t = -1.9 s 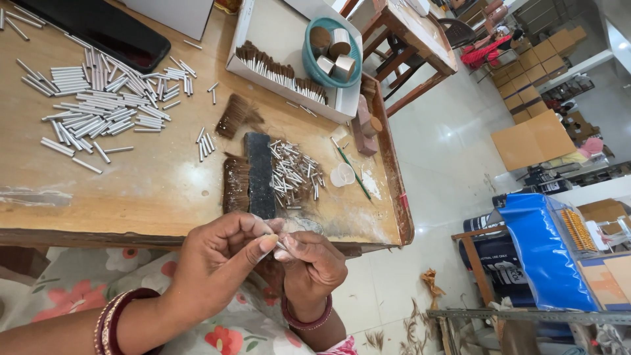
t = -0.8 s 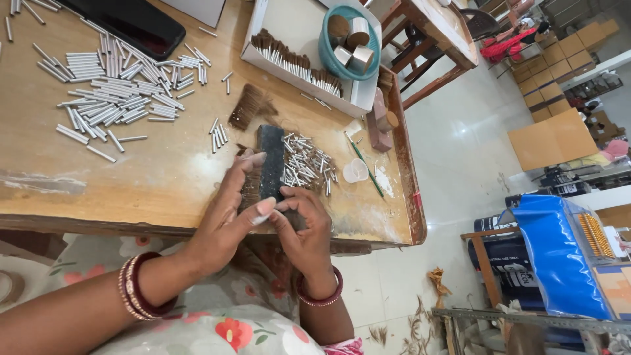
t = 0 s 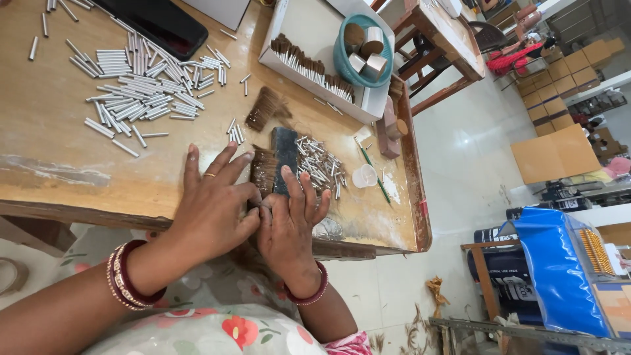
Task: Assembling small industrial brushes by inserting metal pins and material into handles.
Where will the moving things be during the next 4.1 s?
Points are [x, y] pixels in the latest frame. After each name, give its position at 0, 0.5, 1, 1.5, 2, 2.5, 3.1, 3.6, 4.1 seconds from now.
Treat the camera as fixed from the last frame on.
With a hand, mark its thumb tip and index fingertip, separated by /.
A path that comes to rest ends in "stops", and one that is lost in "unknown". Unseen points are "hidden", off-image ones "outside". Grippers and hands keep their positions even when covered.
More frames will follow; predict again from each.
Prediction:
small silver metal tube: [155, 135] [155, 135] [155, 135] [226, 176] [296, 216] [296, 228] [300, 236] [294, 230] hidden
tuft of brown bristles: hidden [289, 219] [282, 219] [301, 225] [304, 222] [301, 232] [296, 232] [291, 227] hidden
left hand: [254, 216]/[252, 200] [281, 218]/[270, 223] [276, 222]/[267, 229] [160, 134]/[162, 126] [284, 208]/[287, 210] [281, 222]/[286, 223] [286, 233]/[289, 232] [284, 230]/[286, 224] [283, 224]/[270, 162]
right hand: [265, 208]/[267, 201] [290, 223]/[295, 216] [280, 225]/[284, 222] [312, 225]/[312, 220] [313, 229]/[308, 226] [303, 234]/[313, 233] [298, 240]/[314, 233] [298, 228]/[304, 229] [280, 220]/[293, 209]

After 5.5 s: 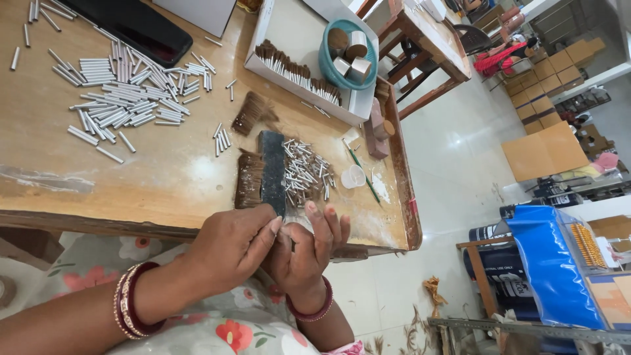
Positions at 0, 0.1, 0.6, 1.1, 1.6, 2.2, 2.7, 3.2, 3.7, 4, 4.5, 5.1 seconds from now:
small silver metal tube: [168, 123] [168, 123] [168, 123] [228, 172] [292, 223] [294, 234] [301, 244] hidden hidden hidden hidden hidden
tuft of brown bristles: [282, 223] [281, 224] [292, 230] [298, 228] [300, 227] [296, 237] [293, 238] hidden hidden hidden hidden hidden
tuft of brown bristles: hidden hidden hidden hidden hidden hidden hidden hidden hidden hidden [264, 217] [279, 233]
left hand: [277, 228]/[268, 232] [277, 228]/[265, 230] [244, 197]/[245, 187] [180, 136]/[189, 127] [282, 214]/[286, 217] [284, 232]/[290, 231] [280, 239]/[285, 240] [261, 234]/[263, 160] [246, 198]/[233, 151] [233, 217]/[232, 181] [241, 220]/[239, 211] [275, 238]/[268, 238]
right hand: [285, 231]/[290, 226] [282, 231]/[289, 224] [300, 233]/[300, 228] [308, 229]/[310, 223] [312, 235]/[307, 228] [294, 240]/[305, 235] [294, 245]/[308, 238] [298, 213]/[309, 200] [261, 226]/[271, 217] [248, 217]/[251, 213] [271, 212]/[274, 207] [286, 236]/[281, 232]

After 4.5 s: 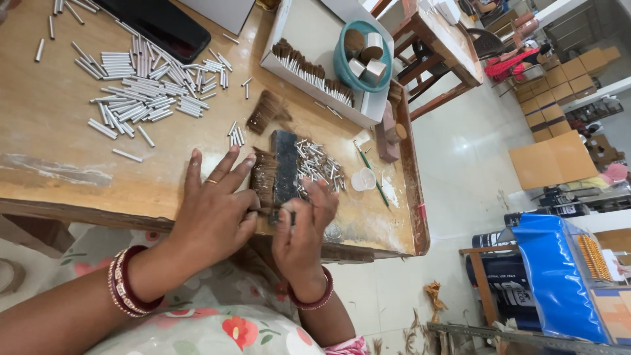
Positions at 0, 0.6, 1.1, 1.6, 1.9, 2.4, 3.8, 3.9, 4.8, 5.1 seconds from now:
small silver metal tube: [126, 155] [126, 155] [126, 155] [209, 187] [250, 203] [305, 225] [312, 239] [309, 237] hidden hidden
tuft of brown bristles: [274, 214] [289, 231] [288, 229] [300, 229] [300, 228] [308, 227] [295, 233] [294, 232] hidden hidden
left hand: [251, 217]/[249, 208] [286, 236]/[278, 236] [286, 239]/[278, 241] [157, 152]/[149, 144] [163, 150]/[172, 138] [290, 213]/[293, 216] [287, 234]/[293, 235] [283, 236]/[290, 236] [266, 194]/[271, 155] [240, 190]/[228, 146]
right hand: [281, 210]/[284, 205] [296, 234]/[291, 230] [285, 245]/[290, 229] [310, 229]/[311, 225] [309, 229]/[310, 224] [319, 234]/[314, 227] [303, 236]/[307, 237] [303, 235]/[305, 238] [279, 214]/[290, 206] [260, 209]/[264, 204]

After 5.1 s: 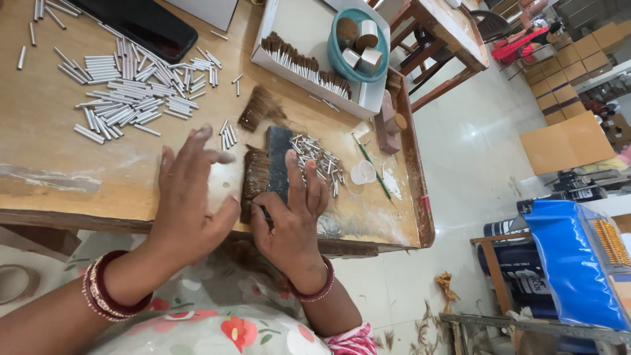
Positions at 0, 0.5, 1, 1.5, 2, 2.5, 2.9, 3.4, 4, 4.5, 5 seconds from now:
small silver metal tube: [147, 130] [147, 130] [147, 130] [147, 130] [223, 177] [298, 223] [299, 231] [305, 236] [285, 246] hidden hidden
tuft of brown bristles: hidden [269, 208] [286, 224] [307, 232] [331, 226] [307, 225] [303, 234] [297, 229] [255, 239] hidden hidden
left hand: [232, 189]/[217, 144] [248, 217]/[247, 204] [283, 226]/[271, 228] [219, 190]/[225, 179] [226, 174]/[243, 160] [287, 212]/[292, 214] [283, 221]/[290, 223] [288, 229]/[292, 228] [246, 247]/[254, 238] [238, 206]/[236, 183] [299, 224]/[289, 161]
right hand: [255, 207]/[258, 202] [274, 206]/[277, 201] [290, 227]/[298, 219] [314, 230]/[313, 229] [344, 228]/[342, 225] [315, 231]/[312, 225] [308, 234]/[317, 232] [304, 237]/[317, 234] [265, 243]/[274, 244] [300, 202]/[306, 196] [299, 221]/[307, 213]

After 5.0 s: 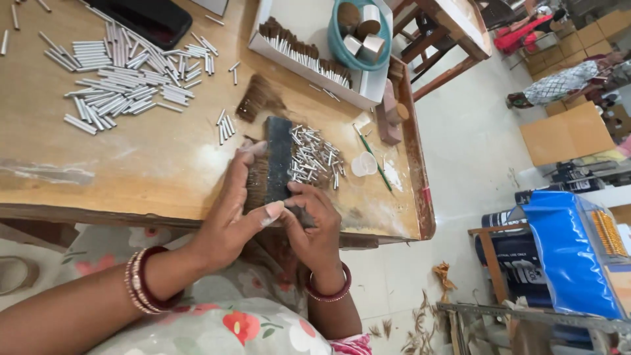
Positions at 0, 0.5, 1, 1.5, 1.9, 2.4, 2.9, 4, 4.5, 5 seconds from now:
small silver metal tube: hidden hidden hidden hidden hidden hidden hidden [283, 217] [278, 222] [284, 232]
tuft of brown bristles: hidden hidden [272, 207] [267, 217] [283, 227] [302, 219] [306, 221] [291, 222] [285, 224] [281, 227]
left hand: [278, 212]/[263, 148] [227, 218]/[227, 186] [234, 214]/[231, 198] [259, 222]/[252, 226] [246, 202]/[238, 197] [129, 124]/[128, 116] [125, 123]/[123, 119] [268, 209]/[274, 209] [265, 219]/[271, 219] [272, 230]/[274, 230]
right hand: [282, 210]/[290, 201] [241, 206]/[247, 205] [276, 209]/[281, 203] [264, 231]/[271, 216] [294, 226]/[294, 221] [309, 220]/[311, 215] [313, 222]/[316, 216] [296, 228]/[298, 219] [280, 239]/[301, 225] [288, 229]/[293, 230]

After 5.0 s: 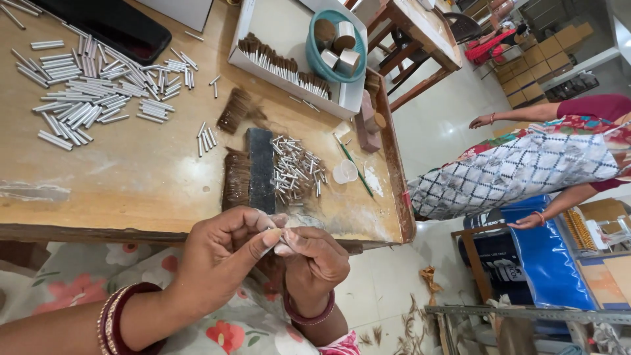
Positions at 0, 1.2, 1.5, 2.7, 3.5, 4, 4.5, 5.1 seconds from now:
tuft of brown bristles: hidden hidden hidden [265, 233] [282, 233] [283, 227] [282, 228] [279, 232]
left hand: [270, 237]/[272, 236] [234, 201]/[217, 149] [212, 209]/[208, 168] [255, 237]/[246, 240] [200, 186]/[210, 163] [186, 156]/[202, 143] [260, 216]/[267, 217] [256, 224]/[262, 225]
right hand: [284, 237]/[290, 237] [249, 225]/[261, 215] [236, 216]/[238, 215] [278, 238]/[272, 233] [293, 231]/[293, 228] [292, 228]/[292, 222] [292, 232]/[289, 226] [259, 245]/[290, 221]

